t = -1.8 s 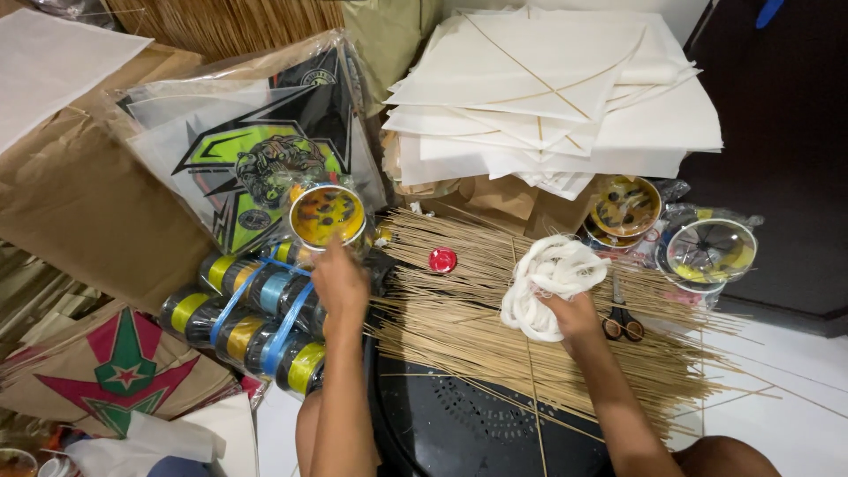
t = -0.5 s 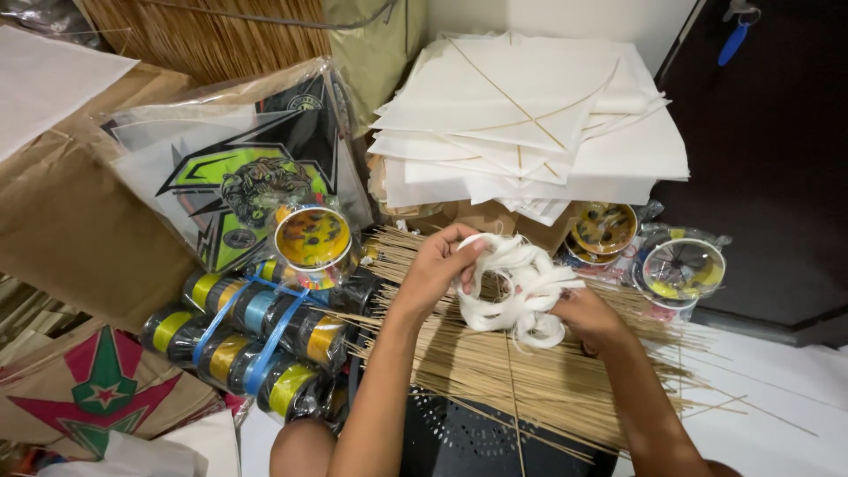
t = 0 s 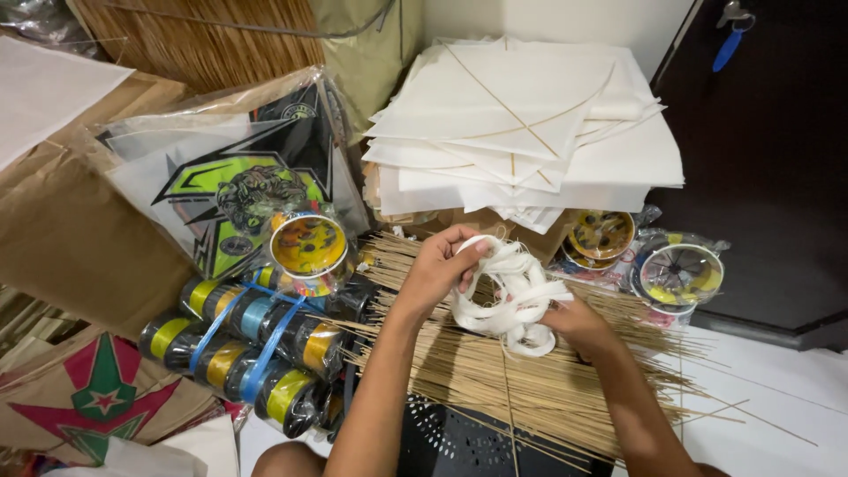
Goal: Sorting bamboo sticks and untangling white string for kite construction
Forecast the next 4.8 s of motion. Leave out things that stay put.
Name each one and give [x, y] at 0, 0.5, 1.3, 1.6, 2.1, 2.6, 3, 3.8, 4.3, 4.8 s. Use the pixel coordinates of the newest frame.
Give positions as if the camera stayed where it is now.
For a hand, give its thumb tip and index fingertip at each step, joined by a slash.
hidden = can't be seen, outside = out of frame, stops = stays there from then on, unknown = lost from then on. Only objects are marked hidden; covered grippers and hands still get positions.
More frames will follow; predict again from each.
bundle of white string: [507, 294] [507, 298] [524, 260] [535, 232] [532, 232] [537, 289] [545, 241] [534, 215] [538, 211] [534, 217]
left hand: [486, 244]/[486, 243] [517, 233]/[520, 230] [471, 145]/[483, 142] [397, 134]/[394, 150] [375, 177]/[373, 196] [528, 244]/[520, 178] [488, 190]/[500, 198] [429, 195]/[425, 210] [439, 205]/[434, 214] [437, 196]/[432, 209]
right hand: [524, 324]/[516, 298] [531, 334]/[510, 302] [585, 273]/[557, 237] [594, 227]/[585, 238] [586, 210]/[573, 209] [521, 221]/[515, 230] [569, 253]/[567, 264] [636, 217]/[627, 253] [638, 205]/[620, 217] [628, 220]/[613, 223]

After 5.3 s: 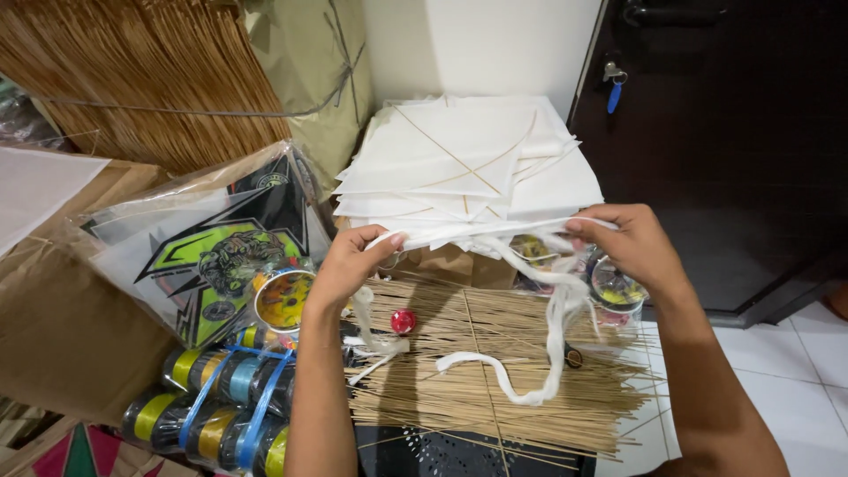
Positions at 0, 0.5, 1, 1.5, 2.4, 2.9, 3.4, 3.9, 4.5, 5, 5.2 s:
bundle of white string: [493, 242] [496, 247] [486, 268] [491, 316] [459, 334] [460, 288] [452, 280] [474, 316] [469, 312] [465, 329] [482, 310]
left hand: [402, 236]/[403, 247] [406, 250]/[400, 260] [396, 266]/[393, 273] [484, 324]/[464, 256] [454, 236]/[469, 243] [298, 223]/[305, 220] [263, 248]/[269, 248] [371, 234]/[386, 205] [504, 227]/[518, 209] [477, 279]/[481, 284] [491, 370]/[473, 324]
right hand: [569, 226]/[563, 226] [557, 238]/[550, 248] [557, 265]/[545, 218] [504, 260]/[483, 258] [478, 331]/[473, 326] [605, 271]/[596, 265] [635, 242]/[627, 236] [557, 250]/[547, 245] [473, 304]/[459, 304] [500, 252]/[479, 251] [522, 226]/[498, 225]

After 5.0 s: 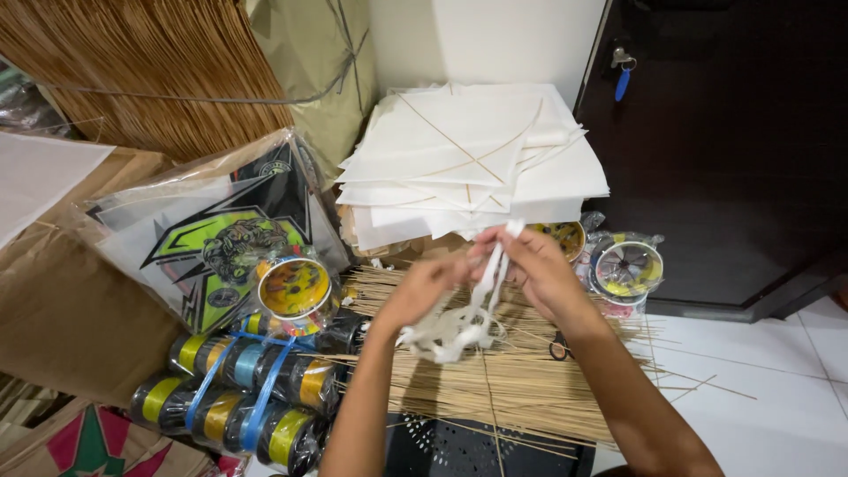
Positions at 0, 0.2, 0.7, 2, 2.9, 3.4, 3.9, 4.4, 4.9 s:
bundle of white string: [464, 318] [481, 299] [486, 293] [477, 313] [453, 330] [453, 326] [458, 327] [461, 342] [459, 349]
left hand: [477, 267]/[482, 273] [490, 359]/[473, 313] [489, 340]/[486, 336] [457, 308]/[474, 302] [454, 304]/[463, 282] [459, 304]/[466, 280] [477, 331]/[476, 274] [466, 328]/[484, 293] [465, 337]/[483, 312]
right hand: [501, 240]/[480, 240] [523, 214]/[499, 214] [563, 198]/[540, 184] [536, 274]/[540, 232] [504, 331]/[501, 341] [509, 343]/[495, 346] [473, 331]/[467, 309] [482, 307]/[471, 316] [474, 315]/[467, 321]

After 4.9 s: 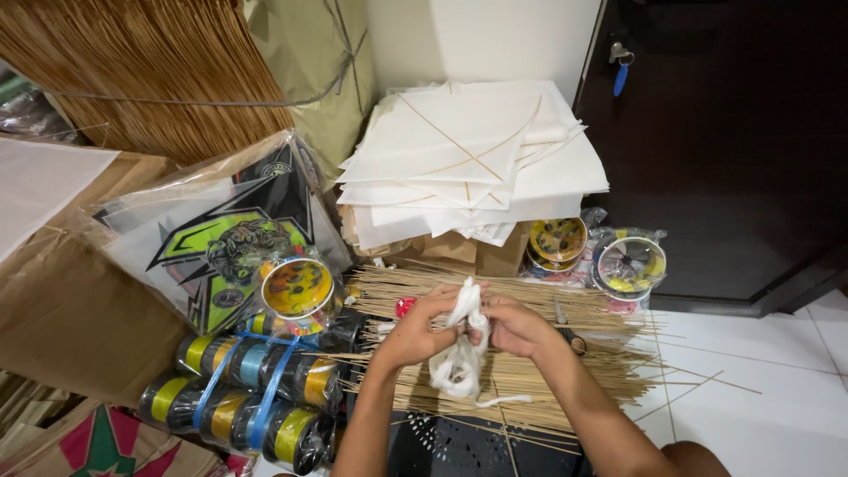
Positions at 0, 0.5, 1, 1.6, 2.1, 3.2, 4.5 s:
bundle of white string: [461, 344] [454, 336] [452, 337] [446, 336] [443, 324] [442, 316] [471, 298]
left hand: [466, 332]/[483, 307] [458, 321]/[465, 298] [439, 303]/[443, 282] [424, 298]/[439, 273] [404, 279]/[406, 255] [459, 312]/[448, 254] [411, 268]/[414, 268]
right hand: [475, 311]/[469, 317] [481, 291]/[473, 290] [488, 284]/[477, 285] [489, 310]/[471, 292] [494, 335]/[501, 330] [495, 320]/[484, 297] [519, 262]/[516, 248]

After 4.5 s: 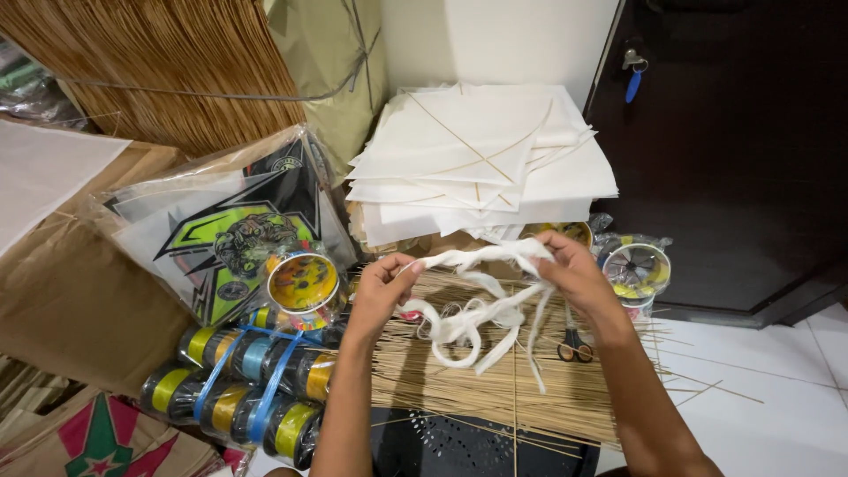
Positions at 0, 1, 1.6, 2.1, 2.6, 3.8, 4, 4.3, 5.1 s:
bundle of white string: [480, 298] [472, 315] [474, 322] [469, 328] [461, 335] [463, 333] [473, 328] [479, 322] [481, 301]
left hand: [421, 266]/[423, 266] [440, 254]/[445, 256] [456, 257]/[459, 260] [452, 260]/[454, 262] [471, 269]/[472, 266] [430, 260]/[433, 266] [415, 256]/[418, 263] [407, 255]/[411, 260] [366, 245]/[371, 251]
right hand: [529, 264]/[526, 250] [515, 275]/[493, 274] [486, 309]/[481, 293] [495, 300]/[478, 284] [468, 337]/[456, 302] [499, 321]/[491, 303] [539, 314]/[522, 286] [571, 313]/[561, 314] [667, 292]/[657, 297]

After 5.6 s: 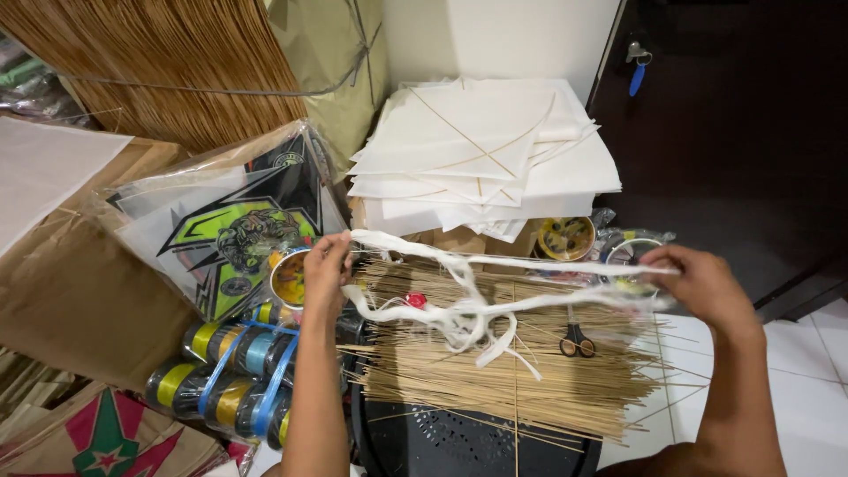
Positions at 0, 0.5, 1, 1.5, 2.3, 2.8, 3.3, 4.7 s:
bundle of white string: [474, 294] [477, 289] [474, 292] [465, 298] [485, 291] [511, 286] [512, 284] [525, 284]
left hand: [347, 234]/[349, 242] [334, 235]/[339, 240] [336, 234]/[344, 238] [377, 235]/[380, 236] [324, 241]/[329, 246] [301, 247]/[308, 251] [262, 263]/[266, 270] [401, 287]/[413, 291]
right hand: [648, 281]/[642, 266] [695, 223]/[682, 253] [658, 292]/[669, 251] [496, 321]/[488, 307] [667, 234]/[660, 236] [799, 241]/[794, 235] [821, 256]/[815, 262] [788, 227]/[786, 225]

